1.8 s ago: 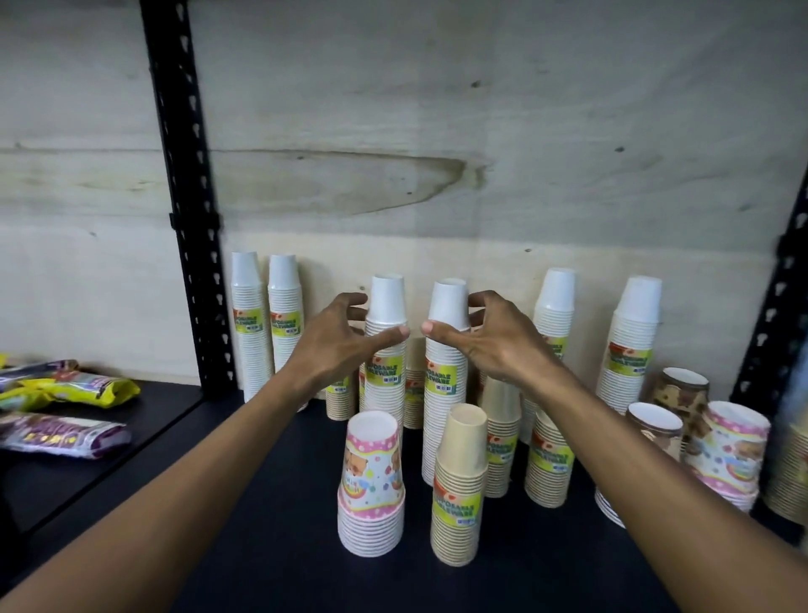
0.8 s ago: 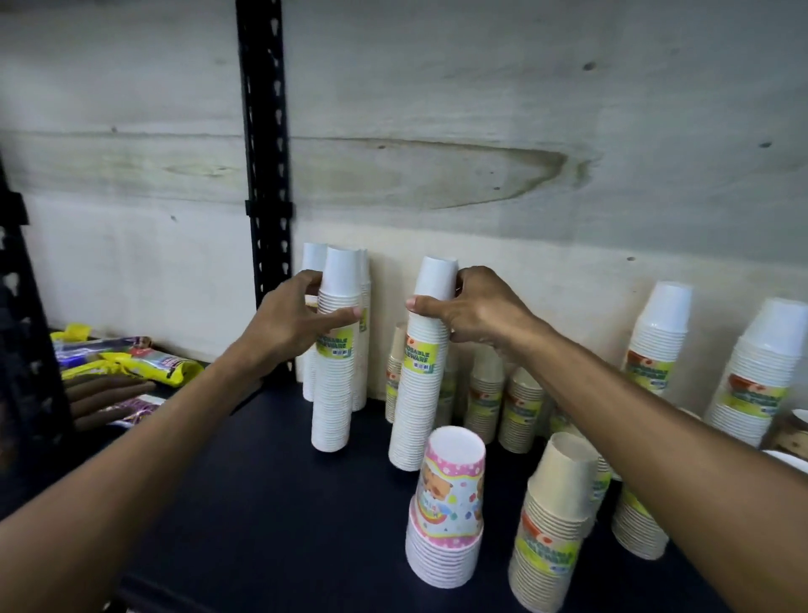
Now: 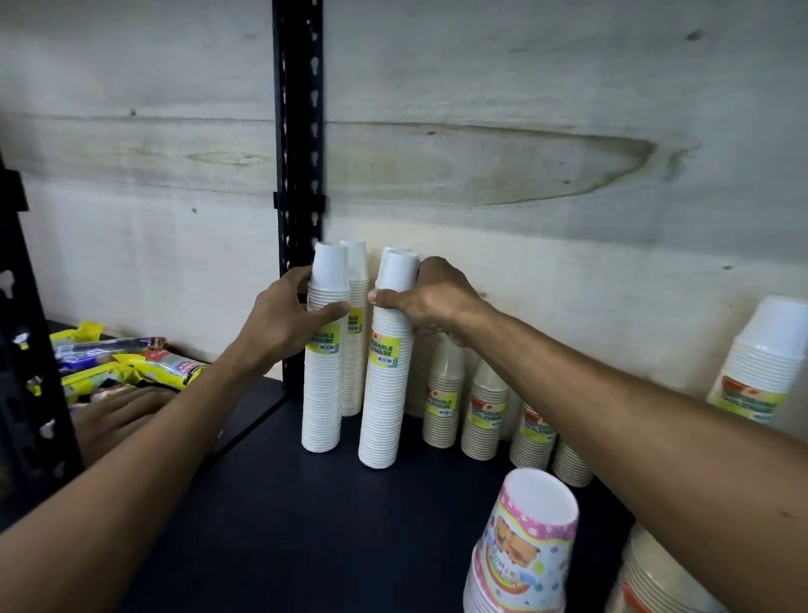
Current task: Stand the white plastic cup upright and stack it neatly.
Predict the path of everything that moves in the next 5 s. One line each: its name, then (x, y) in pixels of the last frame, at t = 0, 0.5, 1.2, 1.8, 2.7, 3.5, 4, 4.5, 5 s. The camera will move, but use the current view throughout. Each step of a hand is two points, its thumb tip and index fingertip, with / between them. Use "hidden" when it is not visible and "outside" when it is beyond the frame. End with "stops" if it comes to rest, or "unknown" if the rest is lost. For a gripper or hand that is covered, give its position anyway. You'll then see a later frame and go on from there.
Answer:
tall stack of white plastic cups: (388, 358) (375, 354) (378, 355) (374, 355) (375, 346) stops
tall stack of white plastic cups: (755, 379) (755, 379) (755, 379) (755, 379) (755, 379) (755, 379) (755, 379) (763, 409) (786, 363)
left hand: (346, 302)/(326, 273) (343, 318)/(322, 285) (343, 340)/(329, 294) (329, 341)/(324, 295) (313, 289)/(293, 241) (663, 291)/(613, 265) outside/(764, 294) (805, 398)/(738, 345) outside/(756, 295)
right hand: (364, 296)/(398, 291) (348, 293)/(383, 286) (356, 289)/(390, 295) (349, 289)/(390, 295) (381, 268)/(431, 296) outside outside outside outside

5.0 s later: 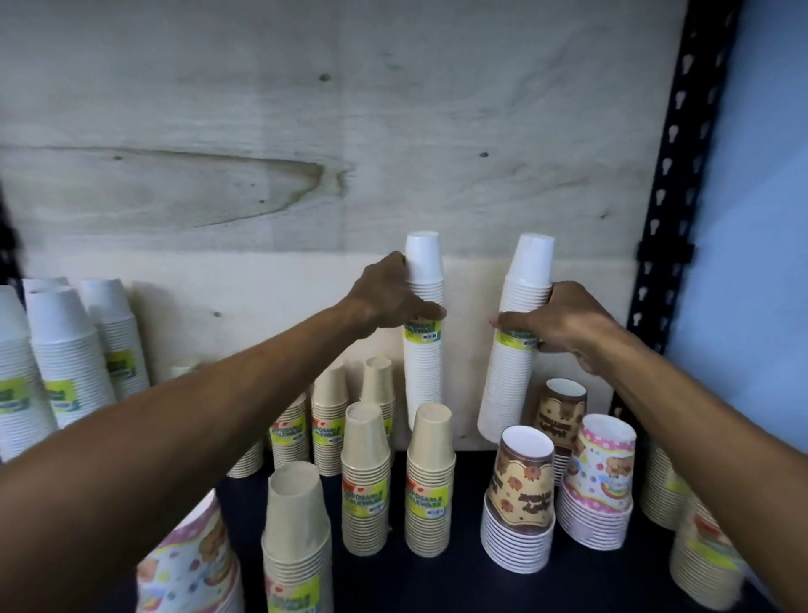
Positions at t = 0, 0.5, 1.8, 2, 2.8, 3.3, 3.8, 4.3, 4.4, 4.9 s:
tall stack of white plastic cups: (424, 335) (371, 224) outside outside outside outside outside outside outside outside
tall stack of white plastic cups: (515, 339) (485, 214) (72, 382) (77, 405) (61, 430) (78, 425) (69, 422) (64, 421) (63, 421) (32, 416)
left hand: (448, 312)/(412, 283) (402, 196)/(361, 162) outside outside outside outside outside outside outside outside
right hand: (489, 324)/(510, 314) (439, 189)/(475, 183) outside/(81, 338) outside/(90, 356) outside/(76, 385) (9, 485)/(85, 435) (34, 520)/(99, 469) (14, 517)/(86, 465) (14, 516)/(86, 464) (30, 496)/(100, 433)

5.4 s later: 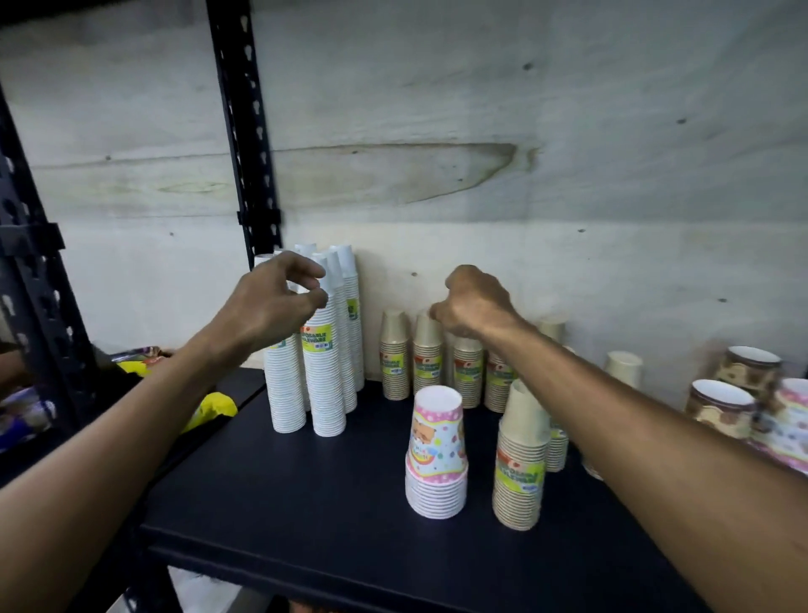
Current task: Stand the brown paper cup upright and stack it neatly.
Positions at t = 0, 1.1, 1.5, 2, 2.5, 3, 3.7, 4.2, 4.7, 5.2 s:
stack of brown paper cups: (395, 356) (395, 356) (395, 356) (395, 356) (395, 356) (398, 357) (407, 353) (411, 361) stops
stack of brown paper cups: (500, 377) (500, 377) (500, 377) (500, 377) (500, 377) (500, 377) (500, 377) (500, 377) (500, 377) (508, 362)
left hand: (323, 293)/(324, 274) (413, 340)/(414, 310) (422, 344)/(417, 318) (441, 333)/(429, 316) (443, 335)/(427, 319) (405, 338)/(419, 323) (413, 334)/(416, 306) (404, 321)/(409, 286) (477, 298)/(479, 268) (520, 336)/(521, 312)
right hand: (434, 308)/(449, 291) (462, 333)/(459, 310) (462, 332)/(458, 313) (466, 331)/(463, 315) (462, 332)/(458, 309) (429, 329)/(428, 306) (429, 328)/(452, 317) (441, 320)/(477, 307) (527, 316)/(542, 291) (546, 328)/(551, 314)

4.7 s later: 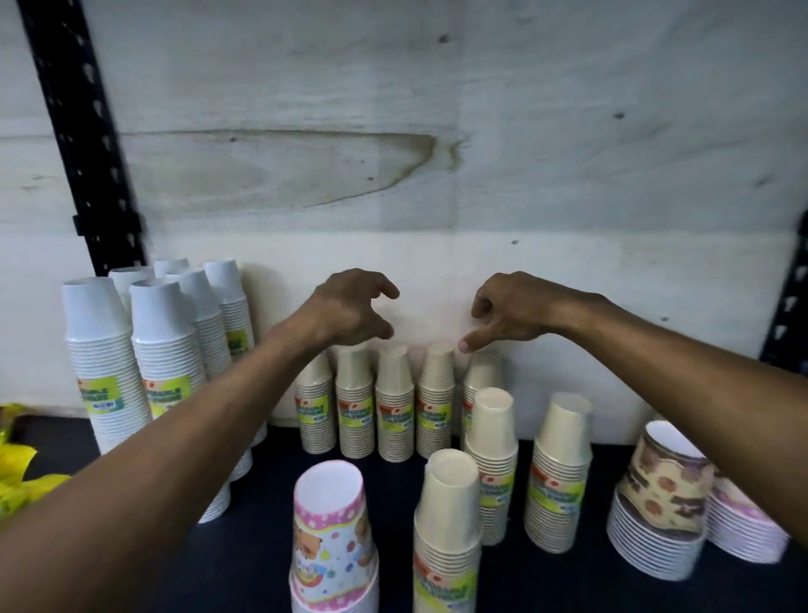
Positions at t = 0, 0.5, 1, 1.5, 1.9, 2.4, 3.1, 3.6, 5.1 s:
stack of brown paper cups: (436, 402) (436, 403) (442, 379) (377, 304) (289, 358) (290, 411) (297, 427) (300, 424) (289, 433)
stack of brown paper cups: (480, 386) (485, 384) (495, 372) (479, 291) (373, 351) (349, 414) (340, 422) (344, 421) (345, 430)
left hand: (394, 328)/(397, 289) (449, 371)/(451, 339) (451, 347)/(451, 315) (378, 248)/(378, 215) (295, 306)/(299, 270) (298, 371)/(304, 336) (302, 387)/(309, 355) (305, 382)/(310, 353) (361, 435)/(351, 398)
right hand: (455, 348)/(473, 314) (479, 360)/(485, 341) (490, 346)/(494, 331) (479, 228)/(490, 217) (380, 287)/(395, 282) (350, 359)/(367, 352) (336, 380)/(350, 365) (340, 379)/(352, 365) (402, 399)/(424, 399)

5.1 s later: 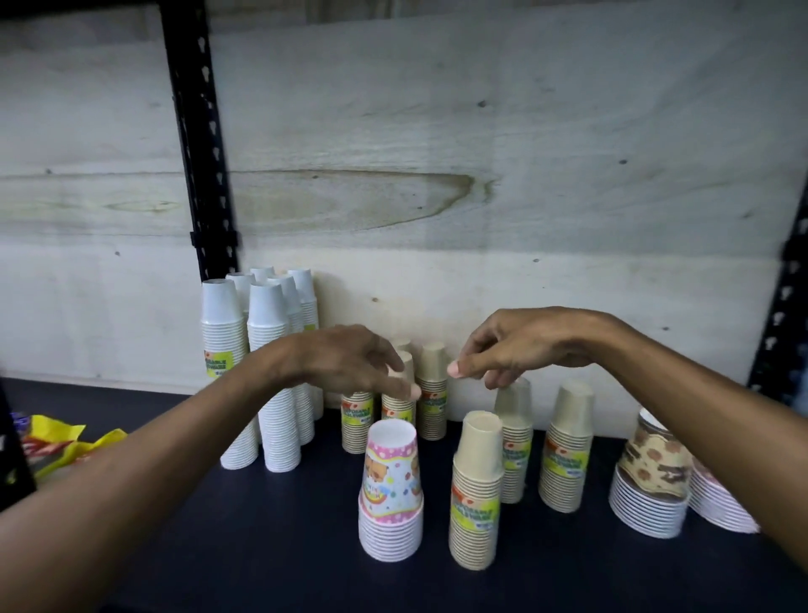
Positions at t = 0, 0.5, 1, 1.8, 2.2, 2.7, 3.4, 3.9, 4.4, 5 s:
stack of brown paper cups: (476, 490) (477, 494) (447, 429) (438, 418) (433, 416) (466, 410) stops
stack of brown paper cups: (513, 442) (513, 442) (513, 442) (513, 442) (513, 442) (513, 442) (514, 440) (504, 442) (398, 430) (366, 418)
stack of brown paper cups: (567, 449) (567, 449) (567, 449) (567, 449) (567, 449) (567, 449) (568, 446) (563, 449) (467, 456) (430, 436)
stack of pink patterned paper cups: (390, 490) (388, 490) (311, 476) (295, 479) (295, 479) (305, 466) stops
left hand: (421, 391)/(408, 372) (400, 466)/(414, 422) (319, 450)/(335, 409) (297, 456)/(319, 414) (299, 453)/(320, 412) (365, 411)/(377, 367) (546, 402)/(541, 367) (521, 399)/(520, 369) (409, 388)/(415, 359) (376, 386)/(384, 357)
right hand: (448, 370)/(462, 375) (482, 459)/(456, 432) (444, 402)/(444, 383) (440, 392)/(428, 362) (437, 389)/(425, 357) (472, 374)/(462, 329) (575, 413)/(561, 383) (566, 412)/(554, 386) (470, 413)/(465, 389) (431, 402)/(428, 377)

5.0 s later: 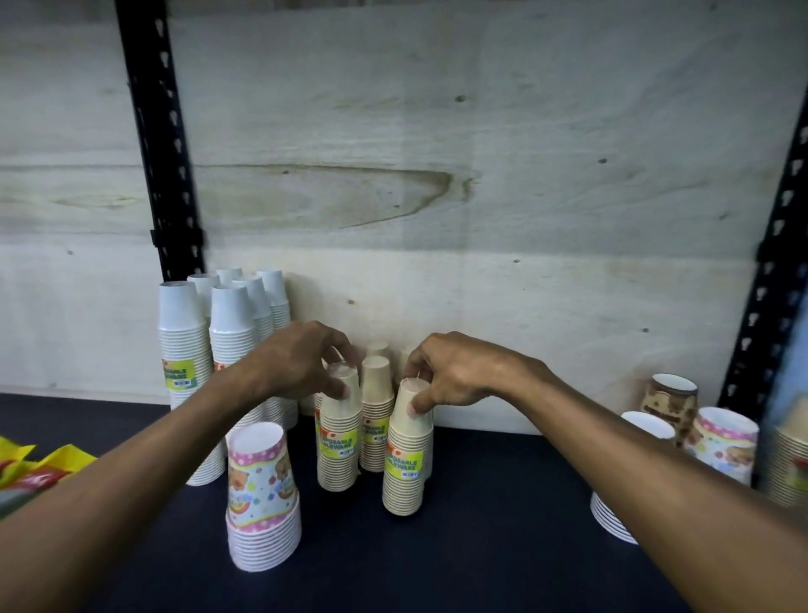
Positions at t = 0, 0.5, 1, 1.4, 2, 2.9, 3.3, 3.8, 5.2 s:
stack of brown paper cups: (338, 430) (322, 438) stops
stack of brown paper cups: (790, 458) (790, 458) (790, 458) (790, 458) (790, 458) (790, 458) (790, 458) outside (532, 345)
stack of brown paper cups: hidden hidden hidden hidden outside outside outside outside (774, 386)
left hand: (349, 395)/(358, 364) (331, 402)/(340, 372) (322, 403)/(335, 366) (328, 395)/(337, 358) (405, 361)/(408, 320) (746, 387)/(729, 361) outside outside (537, 304)/(518, 265)
right hand: (407, 411)/(405, 383) (398, 411)/(395, 384) (410, 415)/(401, 383) (410, 410)/(402, 383) (501, 367)/(496, 336) outside outside outside (667, 295)/(692, 305)

